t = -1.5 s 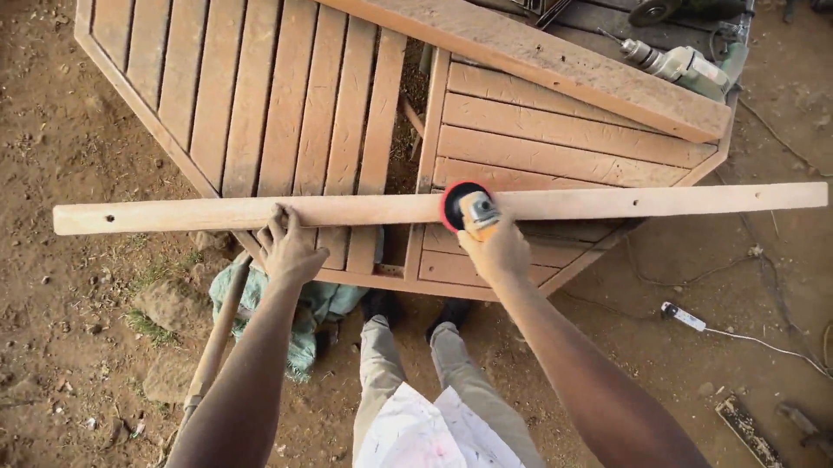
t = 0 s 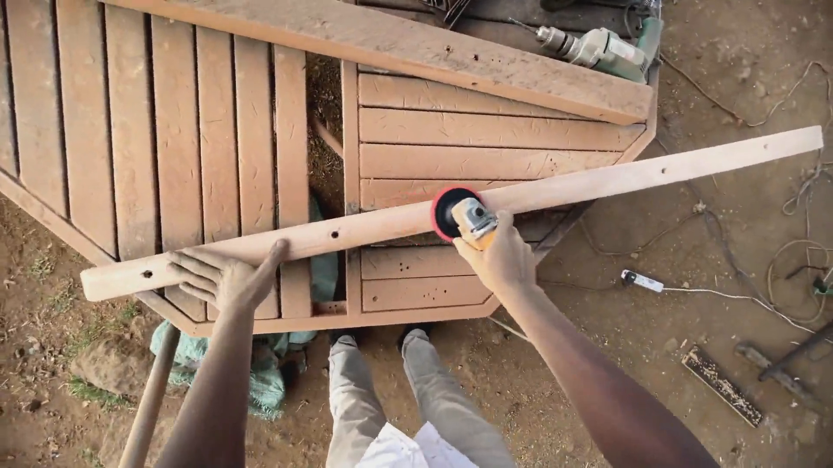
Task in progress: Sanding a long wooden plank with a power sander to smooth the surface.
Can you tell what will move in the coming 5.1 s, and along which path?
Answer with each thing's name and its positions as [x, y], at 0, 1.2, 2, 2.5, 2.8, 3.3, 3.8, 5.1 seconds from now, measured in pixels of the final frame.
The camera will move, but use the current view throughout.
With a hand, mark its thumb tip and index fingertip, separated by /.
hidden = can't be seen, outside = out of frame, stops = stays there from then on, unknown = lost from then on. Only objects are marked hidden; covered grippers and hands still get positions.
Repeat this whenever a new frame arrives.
orange power sander with red disc: [474, 222] [521, 203] [519, 207] [662, 185] [535, 207] [578, 205] [580, 224] [419, 230]
long narrow wooden plank with holes: [497, 200] [534, 196] [528, 194] [511, 200] [473, 207] [510, 199] [506, 201] [482, 205]
left hand: [286, 239]/[184, 249] [302, 256]/[250, 255] [293, 255]/[251, 260] [305, 251]/[253, 258] [300, 253]/[251, 262] [308, 241]/[254, 260] [300, 252]/[251, 261] [272, 233]/[181, 249]
right hand: [459, 240]/[499, 220] [503, 216]/[543, 204] [511, 224]/[544, 205] [637, 187]/[682, 192] [530, 223]/[562, 204] [553, 215]/[592, 213] [559, 236]/[597, 228] [412, 256]/[446, 225]

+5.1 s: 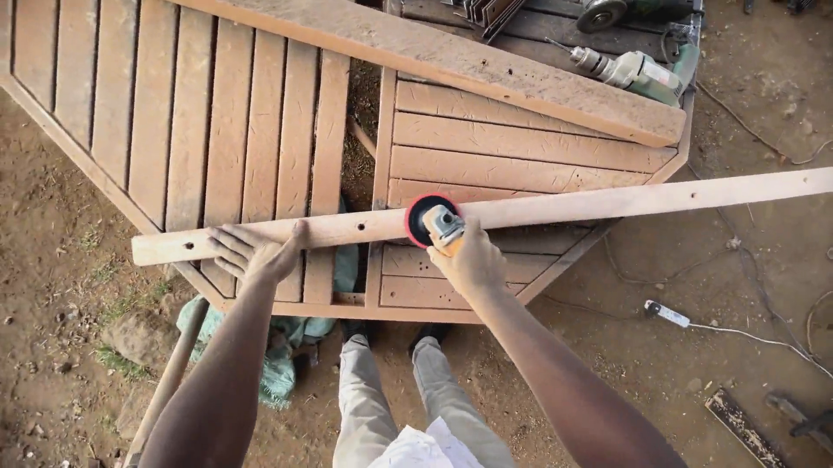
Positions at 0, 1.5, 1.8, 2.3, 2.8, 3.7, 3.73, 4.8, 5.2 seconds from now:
orange power sander with red disc: [444, 229] [539, 228] [554, 233] [518, 221] [393, 239] [441, 244] [444, 243] [126, 250] [314, 246]
long narrow wooden plank with holes: [508, 212] [484, 217] [500, 215] [465, 218] [448, 224] [464, 231] [463, 229] [321, 263] [360, 281]
left hand: [307, 219]/[224, 226] [304, 220]/[222, 225] [306, 221]/[221, 226] [303, 221]/[221, 225] [238, 242]/[169, 248] [176, 250]/[149, 249] [175, 250]/[148, 249] [44, 314]/[131, 260] [51, 306]/[133, 260]
right hand: [435, 253]/[471, 227] [514, 238]/[560, 234] [534, 246]/[576, 239] [495, 237]/[540, 227] [376, 261]/[417, 234] [409, 263]/[464, 241] [412, 260]/[469, 241] [125, 282]/[155, 233] [291, 277]/[345, 241]

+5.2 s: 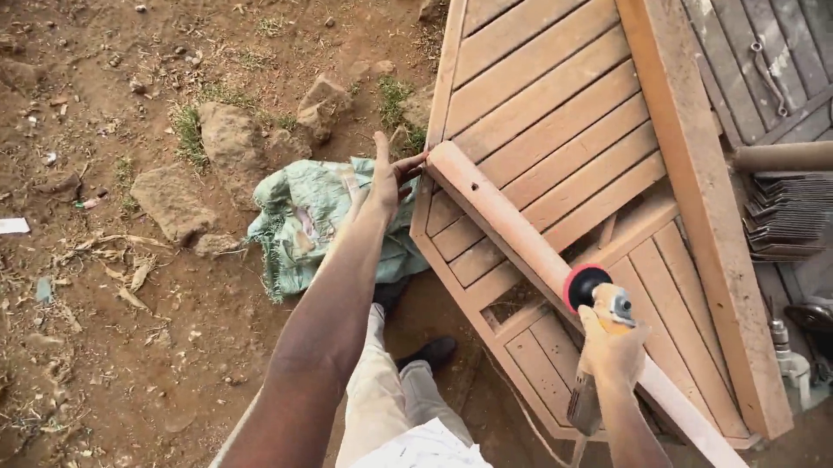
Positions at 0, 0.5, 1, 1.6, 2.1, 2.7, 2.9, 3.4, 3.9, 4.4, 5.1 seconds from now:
orange power sander with red disc: [609, 309] [529, 218] [516, 188] [616, 322] [486, 162] [578, 273] [527, 215] [507, 224] [601, 330] [573, 293] [530, 253]
long narrow wooden plank with holes: [655, 383] [631, 366] [517, 257] [663, 396] [479, 217] [637, 374] [628, 364] [637, 368] [664, 377] [667, 379] [675, 380]
left hand: [372, 135]/[428, 154] [360, 136]/[426, 153] [372, 133]/[427, 152] [379, 136]/[427, 153] [359, 128]/[425, 150] [374, 127]/[405, 139] [365, 124]/[425, 147] [405, 123]/[429, 154] [455, 177]/[432, 162] stops
right hand: [571, 310]/[627, 326] [500, 230]/[551, 227] [488, 204]/[541, 195] [586, 319]/[640, 341] [458, 182]/[511, 169] [543, 276]/[598, 283] [496, 228]/[554, 225] [482, 242]/[530, 232] [569, 326]/[616, 349] [550, 300]/[589, 308] [511, 271]/[551, 268]

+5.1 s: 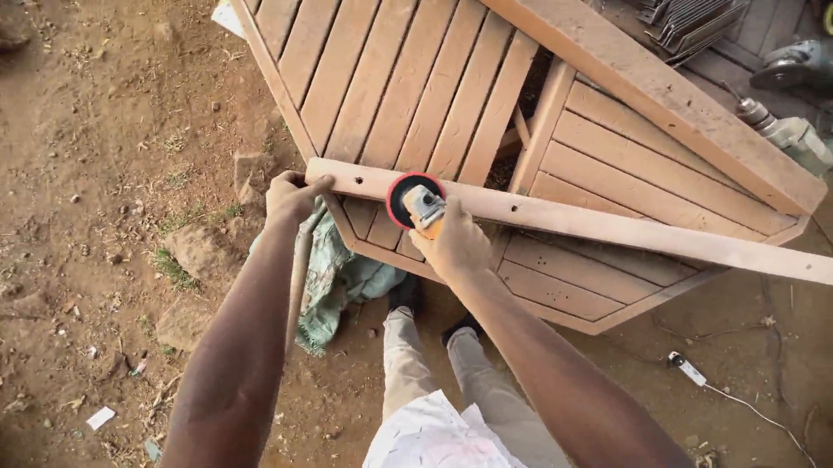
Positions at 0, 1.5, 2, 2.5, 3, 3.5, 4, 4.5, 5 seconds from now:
orange power sander with red disc: [424, 211] [611, 236] [635, 254] [598, 243] [590, 240] [643, 247] [740, 275] [727, 277] [690, 252]
long narrow wooden plank with holes: [638, 233] [654, 234] [668, 238] [638, 235] [656, 237] [665, 236] [662, 239] [681, 243] [674, 241]
left hand: [333, 180]/[312, 181] [334, 179]/[314, 182] [335, 178]/[316, 183] [328, 182]/[306, 184] [333, 181]/[311, 184] [344, 182]/[321, 186] [363, 182]/[313, 175] [541, 219]/[457, 193] [514, 225]/[464, 214]
right hand: [416, 237]/[452, 211] [581, 242]/[625, 249] [610, 258]/[653, 264] [582, 257]/[621, 252] [578, 253]/[613, 252] [622, 254]/[656, 263] [713, 272]/[746, 291] [705, 281]/[740, 290] [677, 265]/[706, 265]

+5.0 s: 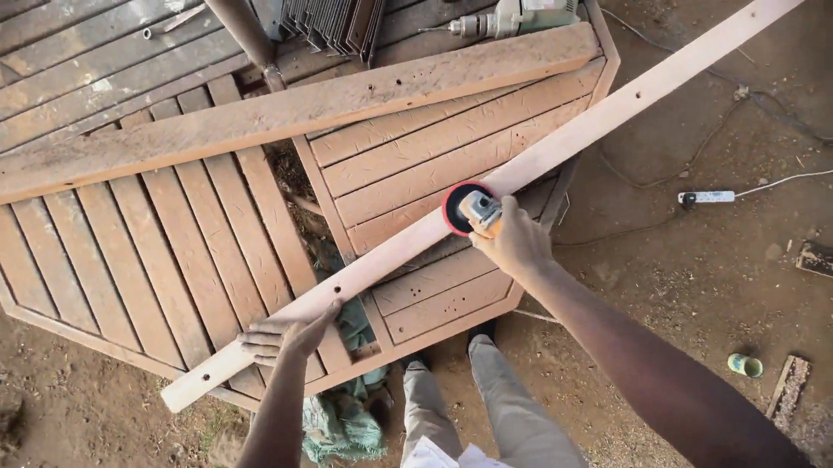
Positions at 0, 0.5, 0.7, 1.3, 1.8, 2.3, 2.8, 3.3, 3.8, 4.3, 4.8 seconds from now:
orange power sander with red disc: [480, 214] [494, 200] [451, 230] [471, 223] [450, 233] [232, 364] [140, 425] [271, 335] [184, 387] [252, 344] [522, 187]
long narrow wooden plank with holes: [497, 186] [508, 176] [488, 194] [487, 199] [410, 247] [375, 268] [358, 290] [340, 310] [352, 300] [373, 281] [474, 202]
left hand: [343, 306]/[317, 317] [343, 306]/[316, 320] [340, 309]/[315, 320] [340, 305]/[247, 332] [206, 389]/[147, 436] [131, 456]/[171, 414] outside/[171, 426] [125, 429]/[166, 407] outside/[157, 415] [113, 433]/[172, 409] [225, 373]/[167, 403]
right hand: [476, 238]/[507, 209] [485, 224]/[518, 197] [453, 253]/[478, 221] [463, 246]/[497, 211] [431, 257]/[475, 229] [238, 394]/[254, 347] [154, 446]/[156, 404] [266, 365]/[290, 320] [190, 413]/[202, 371] [255, 369]/[275, 332] [504, 202]/[545, 192]

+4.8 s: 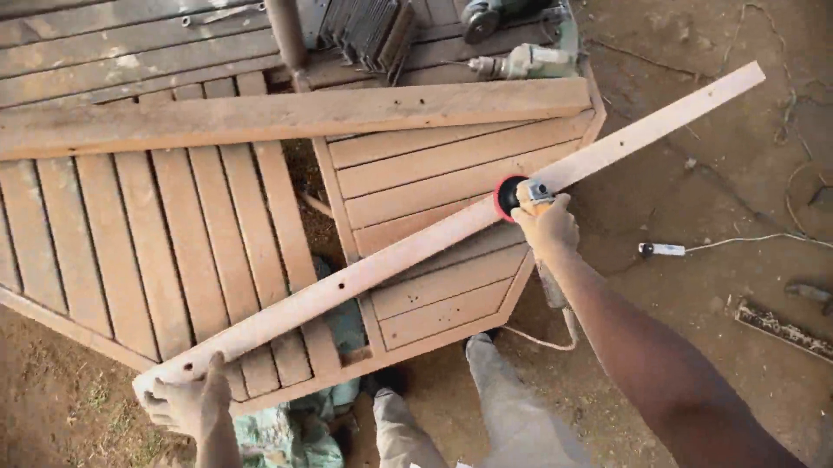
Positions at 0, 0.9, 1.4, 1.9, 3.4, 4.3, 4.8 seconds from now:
orange power sander with red disc: [532, 200] [679, 122] [685, 127] [591, 171] [549, 211] [570, 188] [539, 196]
long narrow wooden plank with holes: [484, 213] [514, 201] [512, 202] [509, 203] [469, 226] stops
left hand: [219, 356]/[149, 384] [454, 244]/[361, 258] unknown
right hand: [516, 212]/[552, 207] [663, 132]/[699, 126] [675, 140]/[703, 134] [587, 188]/[603, 177] [539, 231]/[567, 211] [558, 203]/[591, 192] [534, 216]/[556, 197]

